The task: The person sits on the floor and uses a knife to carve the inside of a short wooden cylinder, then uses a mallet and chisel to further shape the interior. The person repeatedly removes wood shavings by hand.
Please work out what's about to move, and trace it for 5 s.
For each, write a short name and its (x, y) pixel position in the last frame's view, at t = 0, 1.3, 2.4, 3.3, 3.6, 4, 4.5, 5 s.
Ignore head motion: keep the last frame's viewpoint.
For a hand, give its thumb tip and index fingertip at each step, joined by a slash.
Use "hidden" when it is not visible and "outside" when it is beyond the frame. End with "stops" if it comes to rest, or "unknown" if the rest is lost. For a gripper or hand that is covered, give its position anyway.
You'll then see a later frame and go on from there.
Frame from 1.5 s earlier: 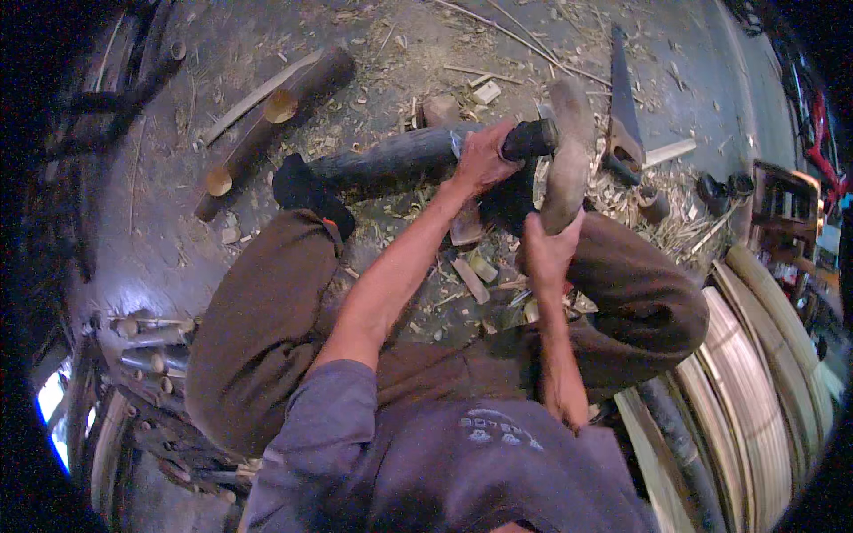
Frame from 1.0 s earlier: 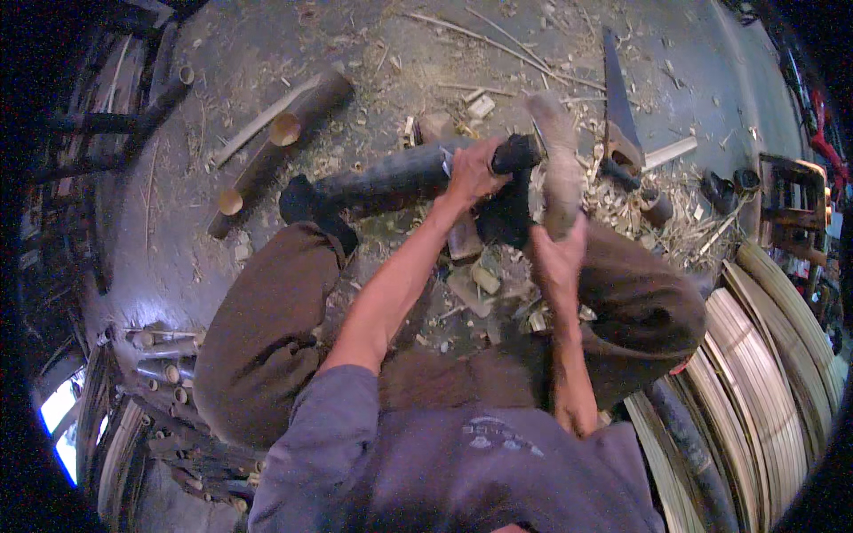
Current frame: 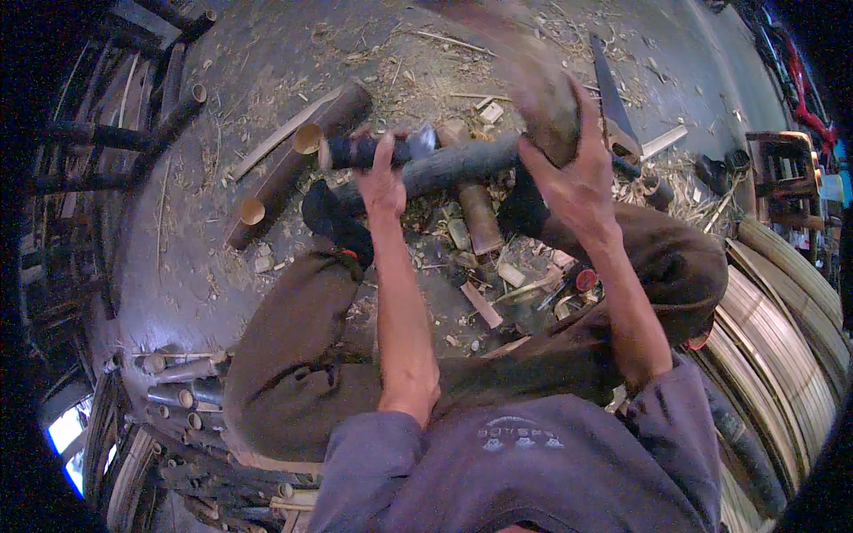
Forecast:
wooden club mallet: (530, 73) (342, 189) (146, 179) (417, 102) (662, 117) (647, 169) (683, 149) (719, 174)
black-handled chisel: (373, 151) hidden (405, 183) (416, 177) (576, 161) (534, 165) (523, 152) (518, 152)
left hand: (395, 143)/(378, 132) (402, 180)/(392, 163) (426, 177)/(411, 169) (438, 167)/(420, 155) (586, 186)/(573, 148) (540, 182)/(533, 153) (532, 172)/(521, 139) (528, 172)/(518, 142)
right hand: (524, 143)/(573, 78) (402, 194)/(367, 158) (242, 198)/(193, 149) (488, 168)/(480, 95) (627, 188)/(679, 164) (619, 229)/(659, 220) (631, 209)/(672, 207) (616, 193)/(647, 185)

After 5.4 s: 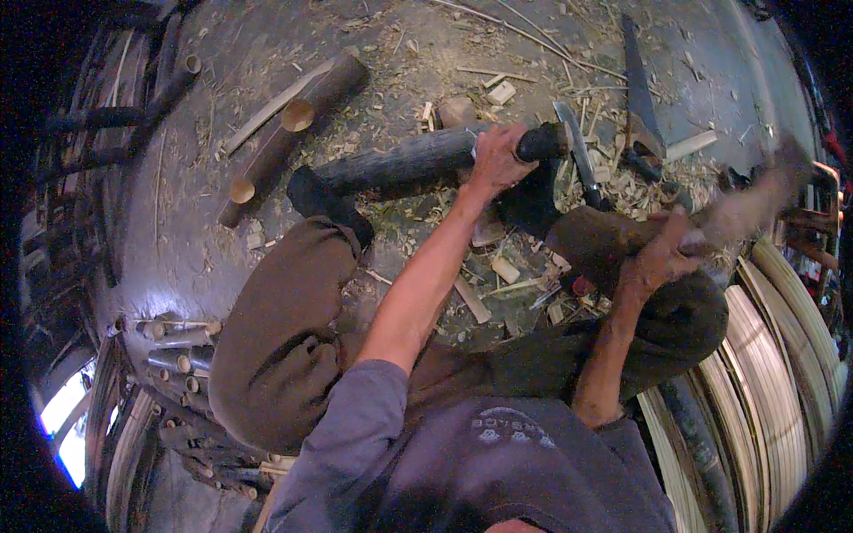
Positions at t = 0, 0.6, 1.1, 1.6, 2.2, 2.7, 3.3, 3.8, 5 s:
wooden club mallet: (740, 207) (578, 161) (519, 104) (414, 87) (230, 126) (327, 165) (706, 143) (690, 135) (578, 135)
black-handled chisel: (526, 144) (526, 146) (349, 135) (377, 159) (389, 162) (396, 163) (567, 154) (544, 133) (531, 135)
left hand: (534, 163)/(528, 134) (527, 171)/(528, 135) (382, 127)/(373, 119) (400, 156)/(388, 148) (415, 149)/(391, 142) (411, 171)/(394, 145) (579, 177)/(561, 140) (558, 153)/(539, 127) (547, 153)/(528, 129)
right hand: (651, 209)/(665, 216) (552, 215)/(586, 202) (513, 184)/(566, 134) (422, 159)/(466, 47) (314, 161)/(278, 87) (371, 175)/(335, 136) (673, 211)/(719, 207) (656, 198)/(710, 198) (576, 187)/(602, 171)

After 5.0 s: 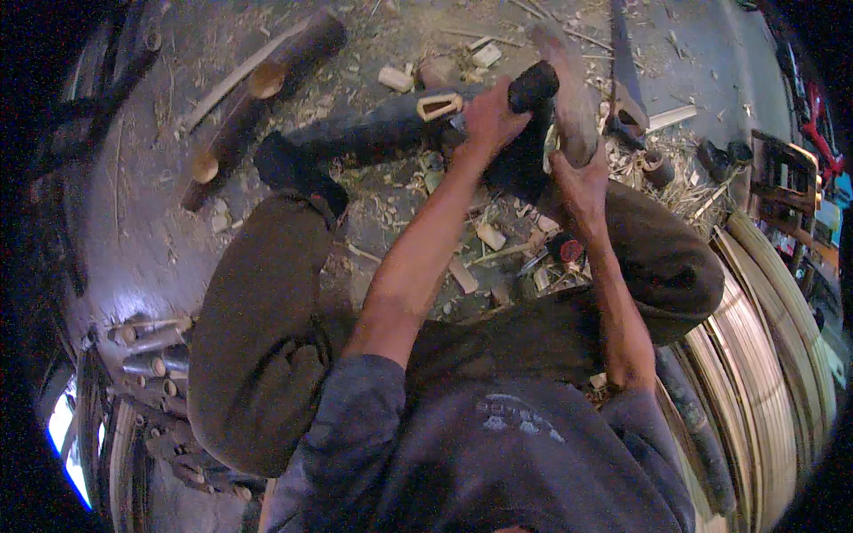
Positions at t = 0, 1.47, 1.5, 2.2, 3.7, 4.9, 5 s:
wooden club mallet: (570, 96) (339, 108) (334, 98) (642, 142) (697, 164) (296, 222) (289, 215)
black-handled chisel: (517, 96) (379, 126) (379, 123) (516, 104) (513, 99) (359, 128) (374, 125)
left hand: (535, 114)/(514, 89) (407, 125)/(398, 105) (409, 114)/(396, 101) (527, 123)/(515, 93) (523, 121)/(516, 89) (380, 123)/(365, 115) (402, 119)/(380, 107)
right hand: (569, 149)/(594, 133) (412, 132)/(384, 65) (425, 132)/(397, 63) (591, 179)/(627, 175) (603, 161)/(621, 157) (359, 289)/(370, 214) (344, 292)/(360, 209)

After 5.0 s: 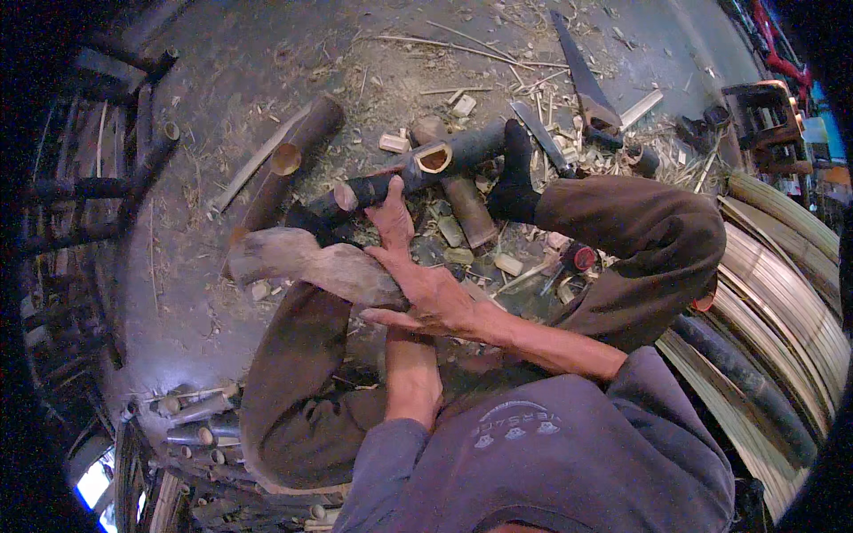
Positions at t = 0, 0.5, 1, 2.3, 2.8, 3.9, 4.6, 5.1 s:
wooden club mallet: (317, 263) (285, 257) (230, 319) (655, 137) (516, 134) (316, 243) (591, 88) (542, 128)
black-handled chisel: (376, 188) (375, 184) (368, 184) (482, 135) (429, 121) (387, 192) (505, 143) (489, 135)
left hand: (398, 178)/(378, 172) (396, 177)/(377, 171) (390, 176)/(370, 170) (497, 148)/(483, 121) (435, 128)/(416, 107) (413, 182)/(395, 177) (525, 156)/(504, 133) (509, 144)/(491, 126)
right hand: (372, 320)/(376, 251) (342, 283)/(325, 227) (328, 273)/(291, 256) (588, 171)/(582, 173) (507, 181)/(536, 162) (381, 284)/(384, 215) (601, 131)/(613, 129) (546, 166)/(565, 147)

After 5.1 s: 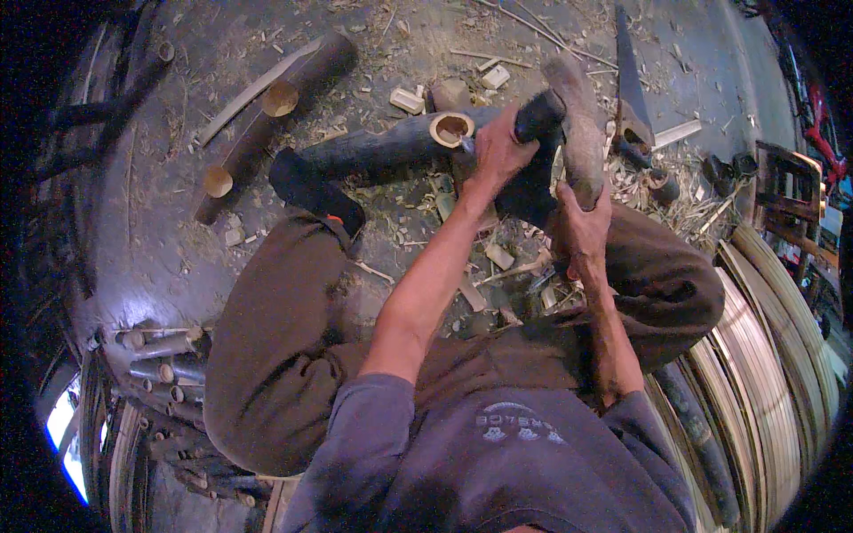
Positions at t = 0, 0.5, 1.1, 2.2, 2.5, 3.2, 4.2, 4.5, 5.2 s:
black-handled chisel: (524, 124) (511, 129) (534, 164) (631, 182) (487, 192) (489, 150) (465, 168) (458, 174) (430, 172)
left hand: (542, 140)/(528, 114) (529, 138)/(507, 105) (510, 178)/(542, 144) (402, 163)/(392, 117) (484, 142)/(455, 136) (506, 147)/(490, 166) (446, 129)/(423, 149) (454, 144)/(456, 171) (447, 148)/(428, 160)
right hand: (577, 180)/(602, 166) (557, 183)/(577, 166) (583, 156)/(579, 146) (614, 183)/(631, 143) (483, 171)/(498, 157) (481, 171)/(488, 141) (405, 150)/(414, 142) (447, 194)/(449, 152) (404, 169)/(425, 139)

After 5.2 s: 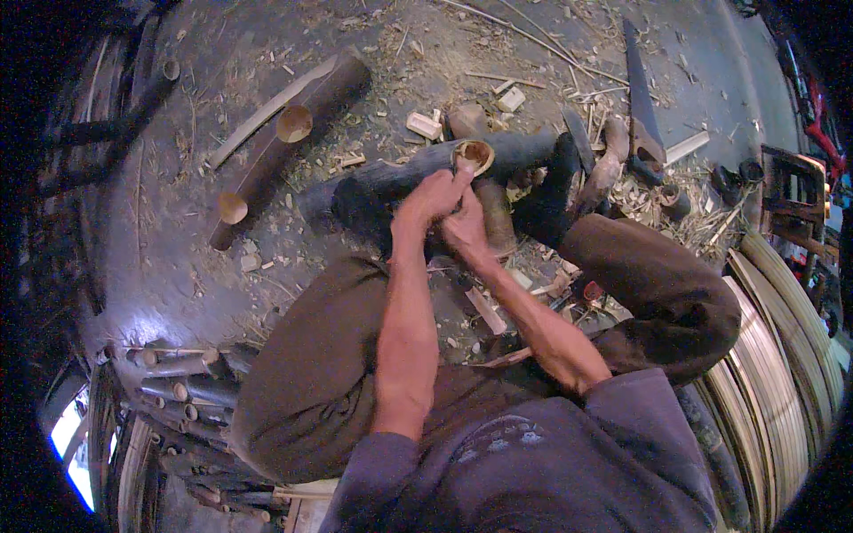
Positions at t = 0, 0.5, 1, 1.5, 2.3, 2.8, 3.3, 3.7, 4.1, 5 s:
black-handled chisel: (456, 197) (504, 181) (508, 177) (499, 173) (495, 229) (661, 100) (454, 102) (464, 111) (533, 156) (455, 122)
left hand: (473, 173)/(452, 183) (515, 170)/(499, 196) (520, 156)/(505, 177) (499, 146)/(493, 164) (437, 178)/(438, 136) (451, 134)/(432, 117) (401, 63)/(428, 57) (425, 61)/(436, 65) (576, 118)/(571, 111) (440, 54)/(442, 53)
right hand: (431, 195)/(451, 163) (494, 199)/(498, 160) (505, 195)/(506, 164) (494, 195)/(488, 158) (490, 246)/(507, 202) (688, 125)/(722, 86) (438, 58)/(432, 91) (441, 64)/(434, 71) (545, 113)/(532, 106) (453, 61)/(444, 66)

